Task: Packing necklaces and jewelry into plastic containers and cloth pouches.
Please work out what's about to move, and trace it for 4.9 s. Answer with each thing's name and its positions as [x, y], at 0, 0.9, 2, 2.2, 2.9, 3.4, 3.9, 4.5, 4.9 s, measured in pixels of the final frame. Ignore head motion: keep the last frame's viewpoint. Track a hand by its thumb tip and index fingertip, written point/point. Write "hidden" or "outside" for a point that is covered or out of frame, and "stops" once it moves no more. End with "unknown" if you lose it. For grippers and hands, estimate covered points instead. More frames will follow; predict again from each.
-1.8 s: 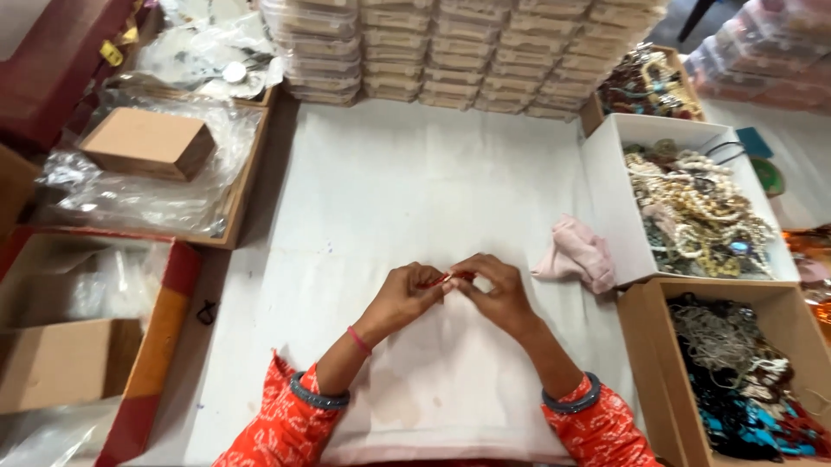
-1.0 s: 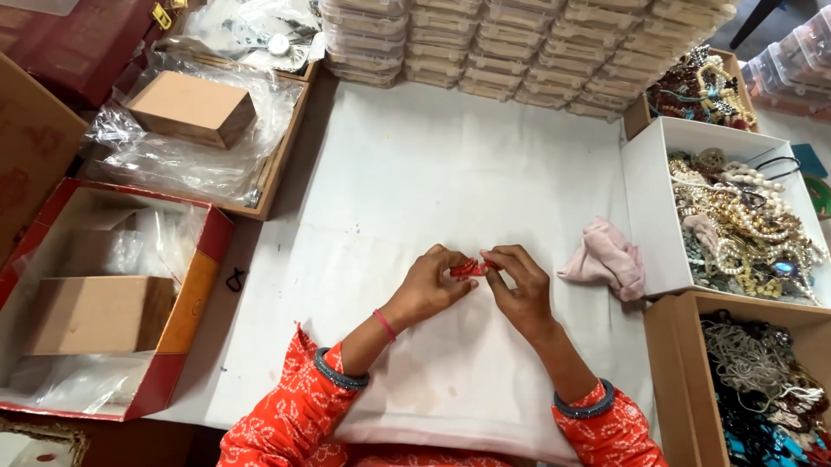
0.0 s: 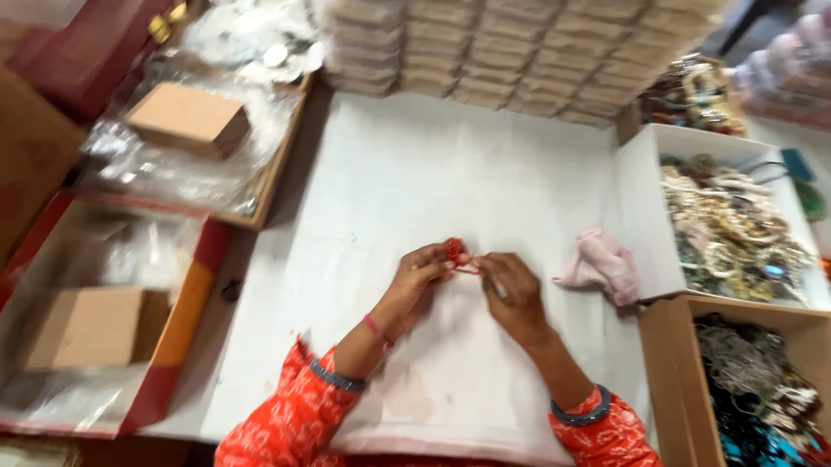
red bead necklace: [458, 256] [455, 279] [454, 278] [460, 279] [476, 270] [484, 265] stops
left hand: [449, 266]/[461, 251] [455, 288]/[456, 286] [447, 281]/[447, 264] [456, 282]/[453, 271] [448, 273]/[448, 261] [454, 278]/[451, 268] [456, 283]/[455, 272] [457, 285]/[455, 261] [451, 269]/[438, 223]
right hand: [483, 272]/[476, 259] [457, 288]/[454, 260] [457, 289]/[456, 267] [460, 284]/[460, 269] [482, 269]/[482, 253] [501, 255]/[503, 243] [483, 274]/[487, 244] [514, 247]/[540, 216] [558, 252]/[611, 228]

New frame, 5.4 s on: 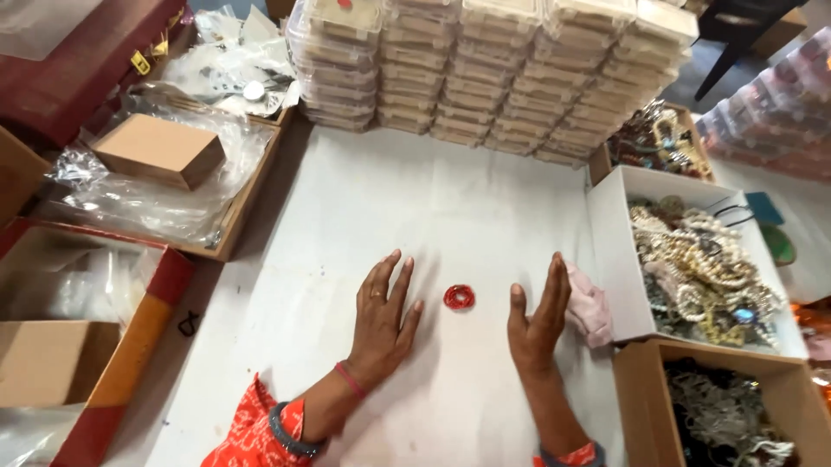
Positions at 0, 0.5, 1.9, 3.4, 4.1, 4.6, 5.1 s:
small clear plastic bag: hidden hidden hidden hidden hidden [90, 235] [395, 277]
pink cloth: [588, 305] [588, 305] [588, 305] hidden hidden [540, 209] [551, 238]
left hand: [419, 299]/[409, 255] [422, 305]/[418, 277] [446, 365]/[461, 331] [321, 400]/[337, 363] [40, 250]/[48, 246] [54, 236]/[74, 240] [377, 259]/[384, 266]
right hand: [515, 282]/[554, 256] [505, 284]/[508, 269] [500, 290]/[501, 274] unknown

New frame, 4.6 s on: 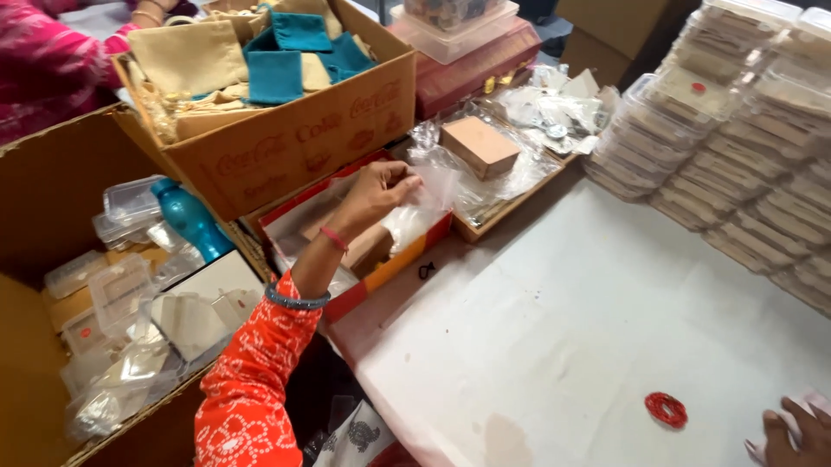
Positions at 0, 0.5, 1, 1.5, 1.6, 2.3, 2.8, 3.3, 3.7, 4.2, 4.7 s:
red bead necklace: [666, 410] [666, 410] [666, 410] [666, 410] [666, 410] [666, 410] [666, 410] [666, 410] [666, 410] [659, 421] [665, 430]
small clear plastic bag: [432, 189] [622, 370] [628, 405] [626, 420] [625, 420] [625, 424] [630, 432] [632, 428] [634, 389] [629, 394] [628, 400]
pink cloth: [805, 422] outside stops
left hand: [418, 179]/[421, 187] [616, 342]/[615, 352] [617, 389]/[622, 374] [629, 455]/[662, 384] [627, 449]/[656, 383] [629, 454]/[660, 396] outside/[667, 403] [632, 455]/[658, 400] [632, 419]/[643, 361] [629, 428]/[641, 372] [627, 432]/[640, 376]
right hand: [766, 412]/[785, 406] [670, 402]/[666, 384] [649, 436]/[652, 419] [639, 435]/[646, 419] [636, 434]/[644, 419] [646, 437]/[644, 422] [644, 441]/[642, 433] [651, 436]/[650, 429] [702, 436]/[710, 427] [669, 426]/[679, 418] [674, 432]/[681, 423]

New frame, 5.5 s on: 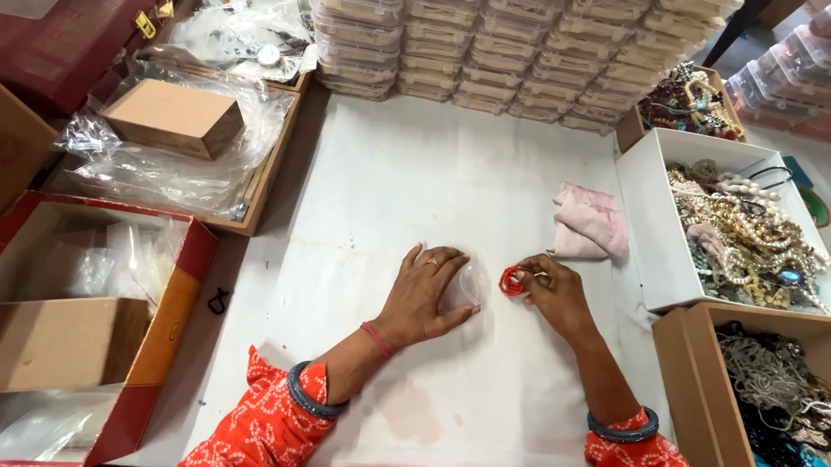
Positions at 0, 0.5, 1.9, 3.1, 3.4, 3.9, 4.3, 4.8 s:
red bead necklace: [513, 280] [513, 280] [477, 291] [479, 304] [477, 302] [480, 301] [478, 300] [468, 297]
small clear plastic bag: [467, 285] [468, 287] [464, 295] stops
left hand: [473, 311]/[464, 259] [477, 316]/[466, 262] [473, 321]/[456, 266] [467, 325]/[460, 272] [467, 325]/[463, 271] [469, 328]/[465, 270] stops
right hand: [519, 274]/[517, 271] [523, 273]/[520, 265] [479, 297]/[473, 279] [491, 305]/[480, 292] [483, 297]/[481, 285] [499, 324]/[493, 290] [490, 313]/[483, 293] [481, 301]/[478, 283]

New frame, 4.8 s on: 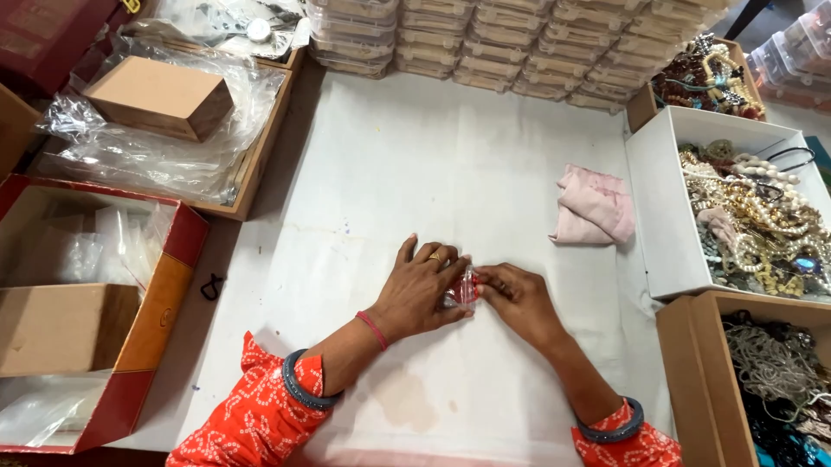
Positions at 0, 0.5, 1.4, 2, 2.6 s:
red bead necklace: [466, 287] [455, 292] [465, 293] [472, 294] [453, 299]
left hand: [472, 315]/[466, 256] [471, 315]/[467, 258] [467, 289]/[462, 227] [465, 275]/[466, 264] [454, 258]/[463, 269]
right hand: [480, 290]/[477, 272] [474, 295]/[472, 279] [471, 292]/[466, 273] [491, 278]/[492, 254] [481, 279]/[484, 269]

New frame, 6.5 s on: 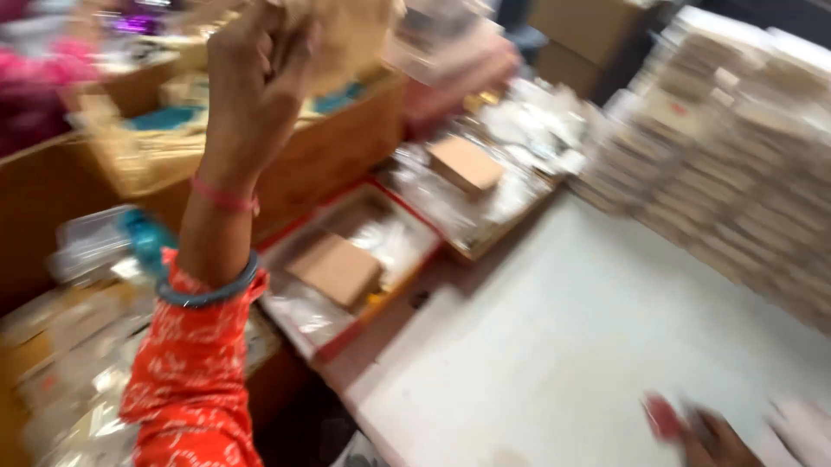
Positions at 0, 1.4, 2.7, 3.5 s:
red bead necklace: [662, 416] [662, 416] [662, 416] [649, 430]
small clear plastic bag: [667, 413] [667, 413] [667, 413] [660, 430]
beige cloth pouch: [340, 36] [562, 391] [589, 414] [595, 415]
left hand: [307, 32]/[278, 60] [605, 413]/[588, 409] outside/[647, 403] outside/[641, 390]

